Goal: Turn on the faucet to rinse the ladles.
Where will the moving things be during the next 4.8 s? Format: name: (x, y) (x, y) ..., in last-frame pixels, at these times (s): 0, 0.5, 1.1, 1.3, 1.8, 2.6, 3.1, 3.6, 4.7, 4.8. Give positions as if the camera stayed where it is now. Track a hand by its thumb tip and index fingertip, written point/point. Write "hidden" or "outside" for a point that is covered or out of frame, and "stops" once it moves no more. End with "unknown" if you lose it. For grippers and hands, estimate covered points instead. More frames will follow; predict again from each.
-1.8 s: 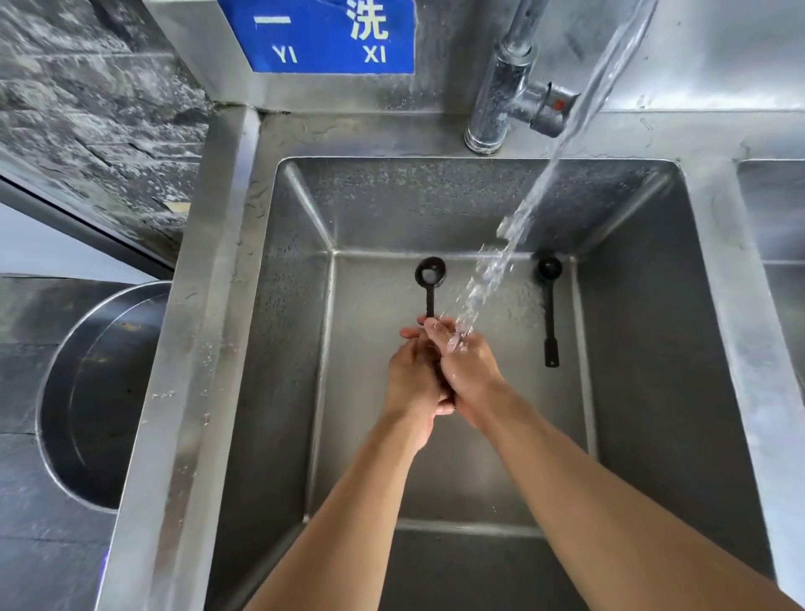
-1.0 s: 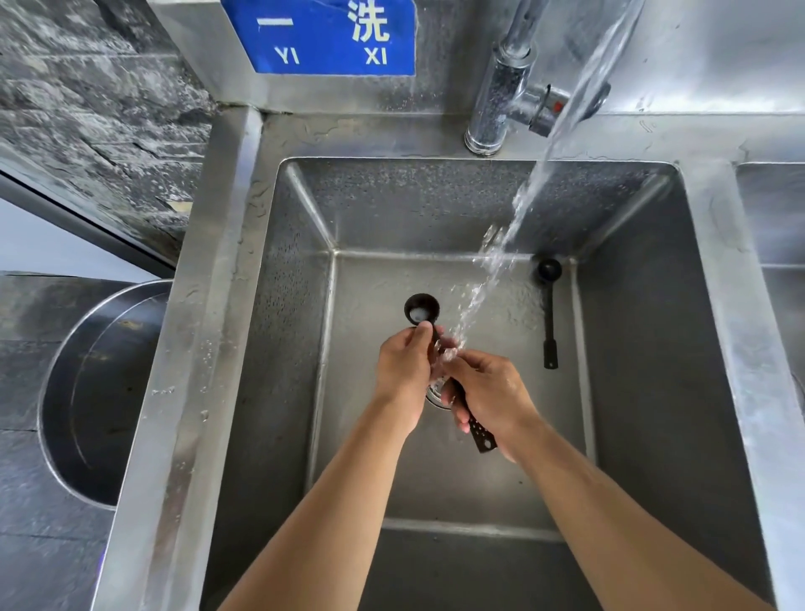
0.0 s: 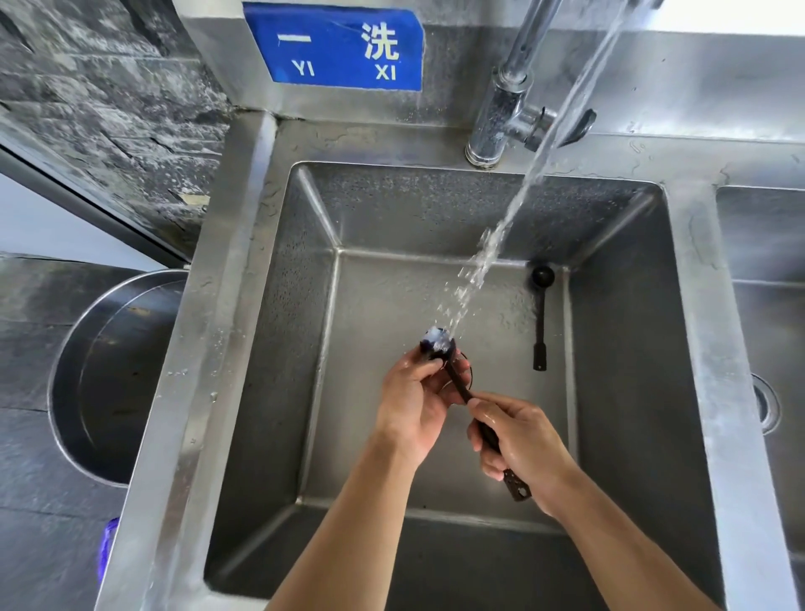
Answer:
black long-handled ladle: (473, 411) (474, 430) (460, 404) (464, 403) (457, 381) (399, 303) (407, 333) (467, 356) (469, 370) (467, 378)
left hand: (443, 369)/(455, 349) (437, 377)/(445, 352) (431, 361)/(434, 334) (448, 335)/(459, 336) (436, 333)/(447, 337) (377, 285)/(391, 277) (388, 303)/(394, 289) (419, 292)/(448, 310) (430, 329)/(435, 302) (431, 328)/(426, 306)
right hand: (470, 404)/(451, 402) (469, 420)/(447, 436) (464, 404)/(449, 427) (466, 395)/(454, 423) (468, 391)/(459, 420) (425, 307)/(422, 321) (432, 355)/(421, 352) (507, 392)/(482, 378) (480, 391)/(472, 411) (475, 394)/(473, 413)

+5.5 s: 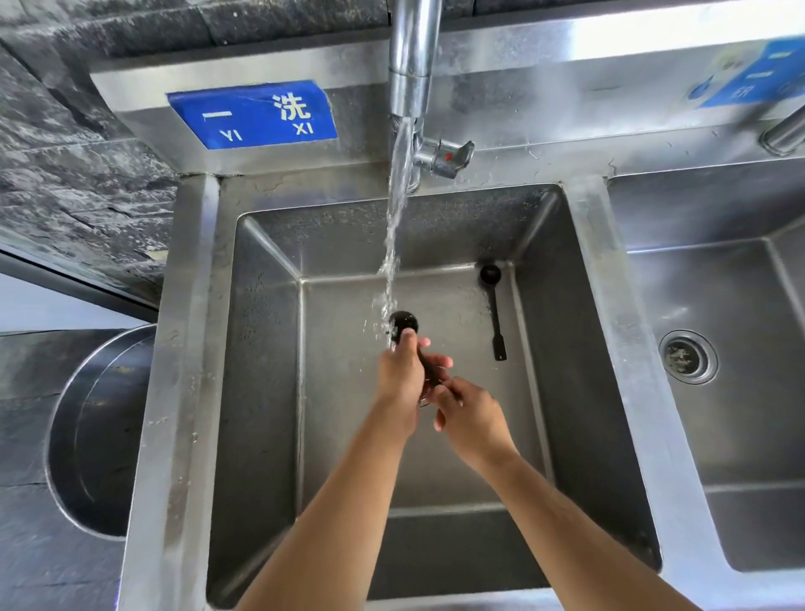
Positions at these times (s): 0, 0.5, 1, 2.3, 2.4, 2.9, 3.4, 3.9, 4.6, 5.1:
black long-handled ladle: (430, 374) (458, 361) (467, 342) (472, 314) stops
left hand: (412, 336)/(431, 347) (456, 355)/(471, 356) (465, 338)/(471, 329) (469, 314)/(472, 309) (467, 311)/(471, 308) (461, 294)/(449, 287) (456, 281)/(435, 268) (394, 339)/(382, 328) (368, 241)/(356, 229) (374, 193)/(357, 182)
right hand: (447, 387)/(432, 406) (482, 384)/(467, 377) (475, 352)/(469, 355) (487, 329)/(476, 334) (487, 327)/(478, 333) (479, 295)/(486, 294) (493, 254)/(506, 241) (432, 273)/(449, 254) (407, 242)/(424, 217) (453, 172)/(481, 137)

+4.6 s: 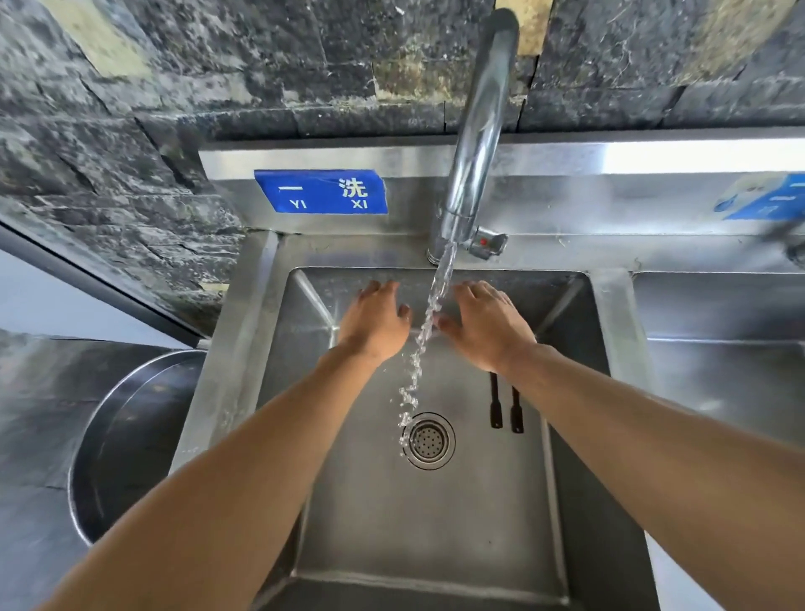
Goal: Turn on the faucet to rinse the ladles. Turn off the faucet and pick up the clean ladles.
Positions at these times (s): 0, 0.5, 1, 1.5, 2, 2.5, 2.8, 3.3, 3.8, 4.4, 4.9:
black long-handled ladle: (493, 380) (493, 380) (493, 380) (493, 380) (493, 380) (493, 380) (493, 380) (493, 380) (496, 377) (494, 374) (479, 370)
left hand: (404, 307)/(394, 295) (415, 267)/(400, 252) (411, 297)/(412, 247) (410, 291)/(416, 247) (418, 295)/(413, 251) (457, 340)/(443, 293) (484, 376)/(469, 334) (488, 392)/(486, 375) (504, 379)/(488, 373) (495, 376)/(486, 381) (477, 371)/(482, 375)
right hand: (439, 313)/(457, 291) (488, 258)/(516, 228) (491, 240)/(506, 225) (489, 246)/(488, 249) (483, 246)/(500, 234) (486, 335)/(502, 298) (498, 370)/(511, 337) (522, 390)/(518, 374) (529, 390)/(528, 382) (519, 390)/(519, 390) (520, 385)/(523, 383)

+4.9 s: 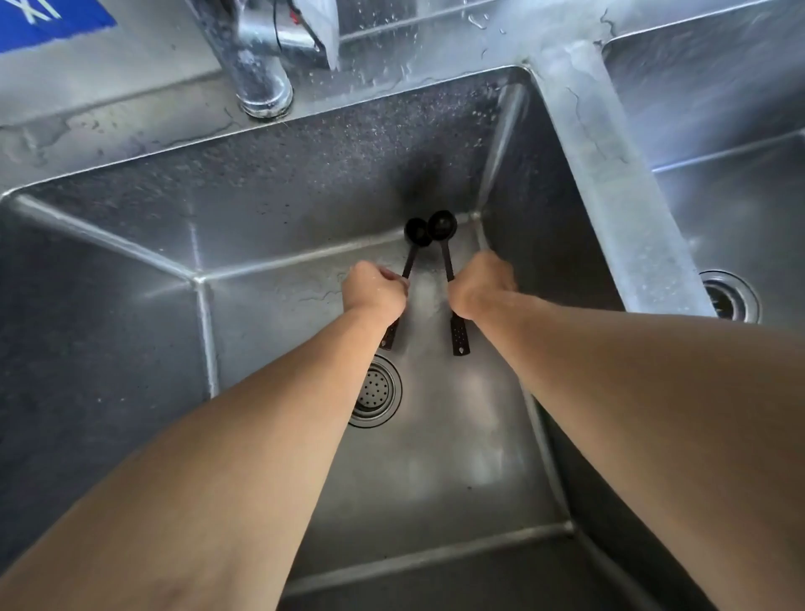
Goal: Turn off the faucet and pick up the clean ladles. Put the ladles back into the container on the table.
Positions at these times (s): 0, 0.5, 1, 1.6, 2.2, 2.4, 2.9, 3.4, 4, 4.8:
black long-handled ladle: (404, 282) (375, 307) (419, 337) outside hidden hidden hidden hidden hidden hidden
black long-handled ladle: (452, 282) (440, 278) (576, 385) hidden hidden hidden hidden hidden hidden hidden
left hand: (402, 285)/(409, 287) (363, 327)/(374, 311) (399, 368)/(420, 353) outside unknown
right hand: (463, 286)/(468, 283) (455, 283)/(464, 272) (547, 361)/(562, 378) unknown

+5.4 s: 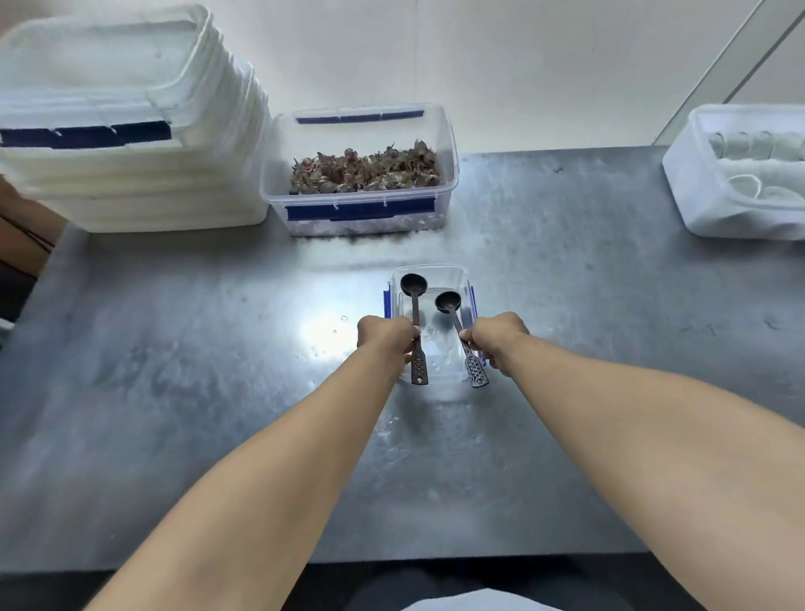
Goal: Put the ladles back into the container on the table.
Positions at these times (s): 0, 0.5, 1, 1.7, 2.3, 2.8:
black long-handled ladle: (463, 338) (456, 332) (452, 324) stops
left hand: (415, 338)/(411, 333) (412, 326)/(401, 322) stops
right hand: (462, 340)/(468, 343) (466, 321)/(465, 325) (463, 322)/(459, 320) (465, 322)/(457, 318) (456, 323)/(458, 317) (450, 317)/(456, 319)

